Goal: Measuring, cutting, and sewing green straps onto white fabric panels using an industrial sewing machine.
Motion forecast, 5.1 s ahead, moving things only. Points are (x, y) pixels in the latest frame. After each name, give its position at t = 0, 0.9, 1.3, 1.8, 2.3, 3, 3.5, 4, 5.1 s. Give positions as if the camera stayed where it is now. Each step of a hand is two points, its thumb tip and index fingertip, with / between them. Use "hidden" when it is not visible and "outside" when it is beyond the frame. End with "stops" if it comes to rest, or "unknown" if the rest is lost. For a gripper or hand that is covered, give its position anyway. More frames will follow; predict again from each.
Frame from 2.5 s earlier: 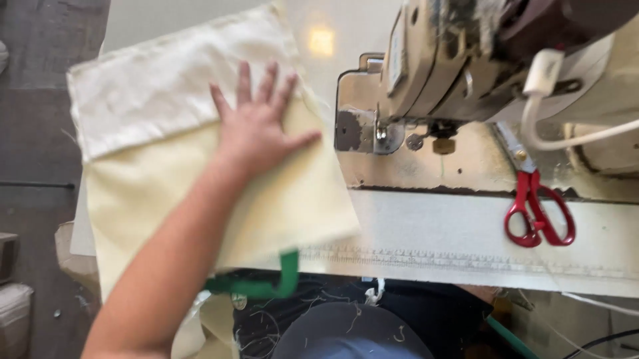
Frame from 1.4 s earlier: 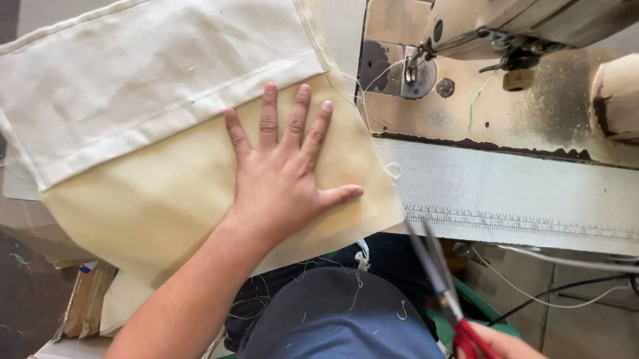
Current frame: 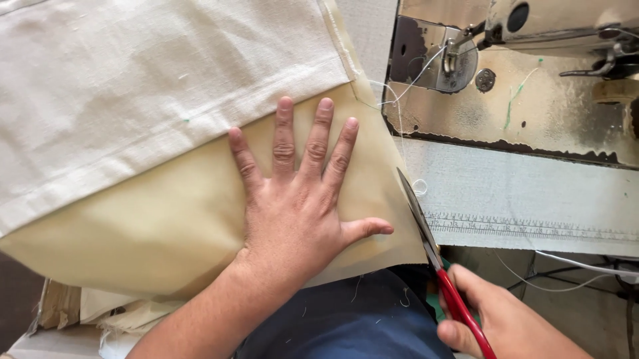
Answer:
cream fabric panel with green strap: (200, 135) (193, 117) (189, 121) (194, 127) (191, 127) (192, 131) (193, 129) (125, 83) (153, 54)
red-handled scissors: (439, 267) (414, 209) (406, 184) (393, 144) (374, 108) (348, 61) (320, 15) (474, 232) hidden
left hand: (394, 231)/(355, 116) (398, 231)/(353, 112) (396, 228)/(350, 105) (318, 41)/outside (318, 46)/outside (310, 45)/outside (314, 43)/outside (267, 12)/outside (308, 262)/(323, 158)
right hand: (438, 326)/(431, 310) (413, 267)/(415, 260) (402, 235)/(413, 242) (391, 193)/(408, 207) (374, 154)/(397, 178) (353, 117)/(376, 142) (325, 72)/(371, 109) (457, 274)/(477, 277) (539, 81)/(539, 90)

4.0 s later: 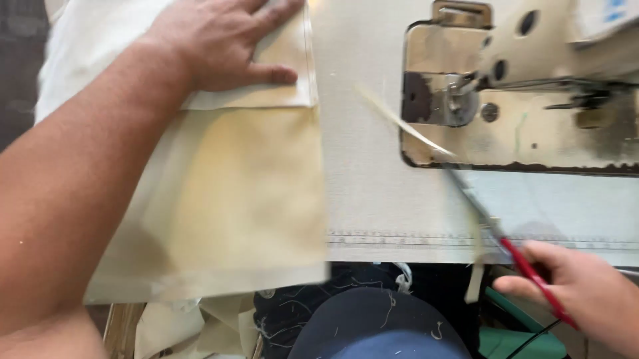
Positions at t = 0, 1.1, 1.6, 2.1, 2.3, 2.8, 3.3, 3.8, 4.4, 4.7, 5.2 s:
cream fabric panel with green strap: (200, 140) (224, 118) outside (185, 180) (200, 166) (229, 187) (254, 213) (250, 208) (255, 208) (241, 154) (274, 155)
red-handled scissors: (501, 239) hidden hidden outside outside (617, 126) (605, 134) (592, 238) (452, 267) (605, 157) (621, 132)
thin cream fabric offcut strip: (439, 155) hidden hidden outside outside outside outside outside outside outside hidden
left hand: (301, 77)/outside (347, 277)/(354, 182) outside (103, 159)/outside (236, 163)/(193, 95) (316, 163)/(288, 97) (375, 213)/(347, 143) (370, 232)/(339, 153) (369, 226)/(337, 147) (314, 69)/(243, 15) (368, 119)/(361, 70)
right hand: (492, 282)/(514, 285) (545, 96)/(547, 104) (355, 234)/(292, 252) (273, 194)/(225, 105) (347, 239)/(327, 176) (594, 133)/(615, 108) (601, 162)/(611, 144) (577, 272)/(581, 287) (458, 310)/(459, 304) (556, 192)/(599, 209) (551, 164)/(550, 145)

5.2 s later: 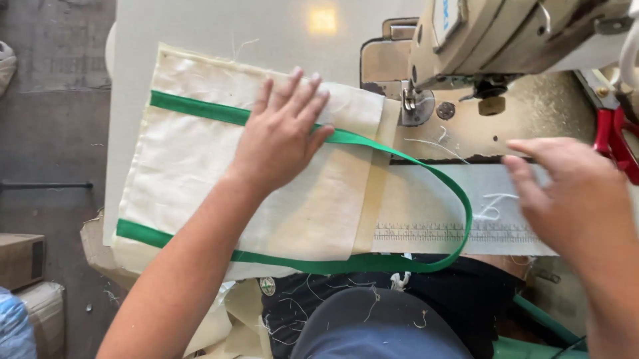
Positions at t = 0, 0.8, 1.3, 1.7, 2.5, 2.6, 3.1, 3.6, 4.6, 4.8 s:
cream fabric panel with green strap: (255, 165) (300, 180) (299, 179) (300, 175) (304, 175) (299, 175) (299, 199) (298, 202) (304, 166) (310, 172)
left hand: (332, 131)/(325, 91) (396, 175)/(390, 125) (399, 175)/(395, 125) (400, 173)/(397, 122) (294, 217)/(272, 164) (309, 211)/(282, 165) (311, 205)/(275, 160) (406, 226)/(404, 169) (444, 241)/(451, 167) (394, 224)/(412, 215)
right hand: (513, 161)/(514, 143) (410, 162)/(405, 132) (410, 164)/(408, 128) (458, 155)/(466, 117) (403, 292)/(423, 257) (394, 274)/(400, 246) (389, 296)/(379, 289) (394, 310)/(379, 308) (406, 269)/(400, 285) (407, 269)/(389, 268)

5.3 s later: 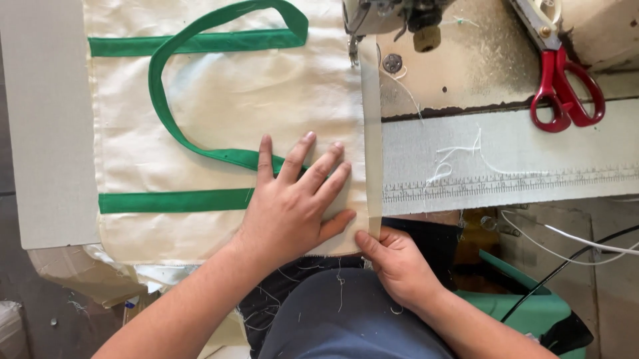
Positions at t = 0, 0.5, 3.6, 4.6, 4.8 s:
cream fabric panel with green strap: (235, 125) (233, 99) (74, 21) (115, 161) (123, 151)
red-handled scissors: (554, 62) (554, 62) (554, 62) (382, 274) (357, 242)
left hand: (358, 212)/(345, 164) (357, 177)/(345, 119) (211, 4)/outside (286, 174)/(238, 114) (293, 186)/(242, 122)
right hand: (359, 234)/(338, 228) (402, 217)/(382, 206) (571, 102)/(568, 88) (393, 306)/(382, 310) (359, 287)/(379, 285)

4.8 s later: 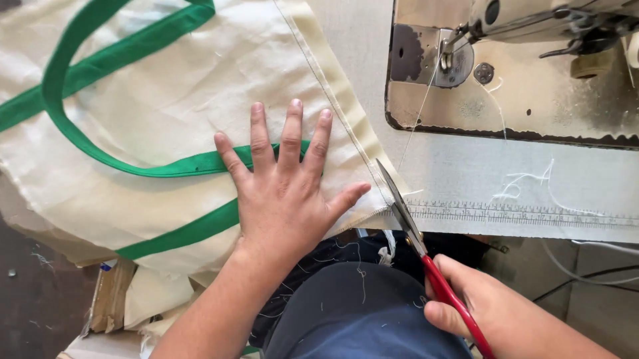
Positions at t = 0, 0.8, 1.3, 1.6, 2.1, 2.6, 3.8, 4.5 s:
cream fabric panel with green strap: (190, 120) (199, 118) (206, 125) (207, 131) (203, 129) (191, 122) (166, 127) (173, 136)
red-handled scissors: (425, 259) (423, 256) (422, 236) (441, 236) (410, 209) (396, 187) (339, 88) (341, 35)
left hand: (370, 190)/(328, 110) (391, 221)/(337, 131) (399, 235)/(345, 138) (400, 243)/(399, 206) (401, 249)/(396, 205) (379, 229)/(390, 201) (380, 233)/(386, 217) (373, 242)/(384, 225)
right hand: (424, 307)/(430, 302) (418, 304)/(446, 310) (431, 289)/(446, 300) (469, 273)/(478, 299) (420, 251)/(436, 275) (406, 228)/(408, 247) (345, 112)/(376, 154) (343, 55)/(376, 91)

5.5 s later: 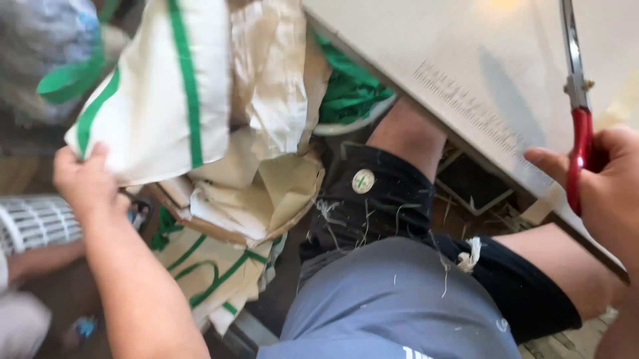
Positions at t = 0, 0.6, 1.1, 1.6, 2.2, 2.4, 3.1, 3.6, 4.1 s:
cream fabric panel with green strap: (160, 100) (133, 226) (208, 257) stops
red-handled scissors: (581, 112) (636, 214) outside outside outside outside outside outside outside
long cream fabric offcut strip: (559, 184) (559, 184) (559, 184) (636, 55) outside outside hidden hidden hidden
left hand: (104, 141)/(96, 139) (75, 285)/(72, 268) (253, 271)/(246, 270) (618, 197)/outside outside outside outside outside outside

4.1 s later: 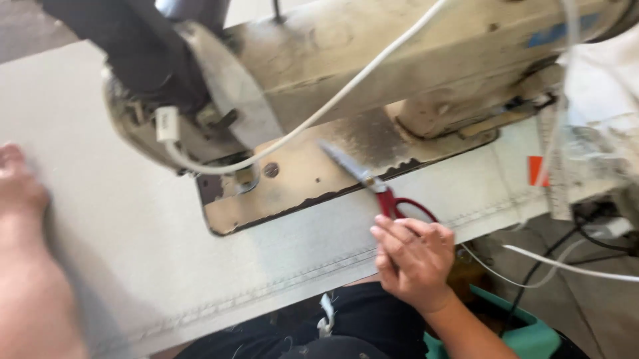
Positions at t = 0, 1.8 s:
left hand: (6, 142)/(17, 158) outside
right hand: (382, 243)/(371, 229) (218, 316)/(186, 292)

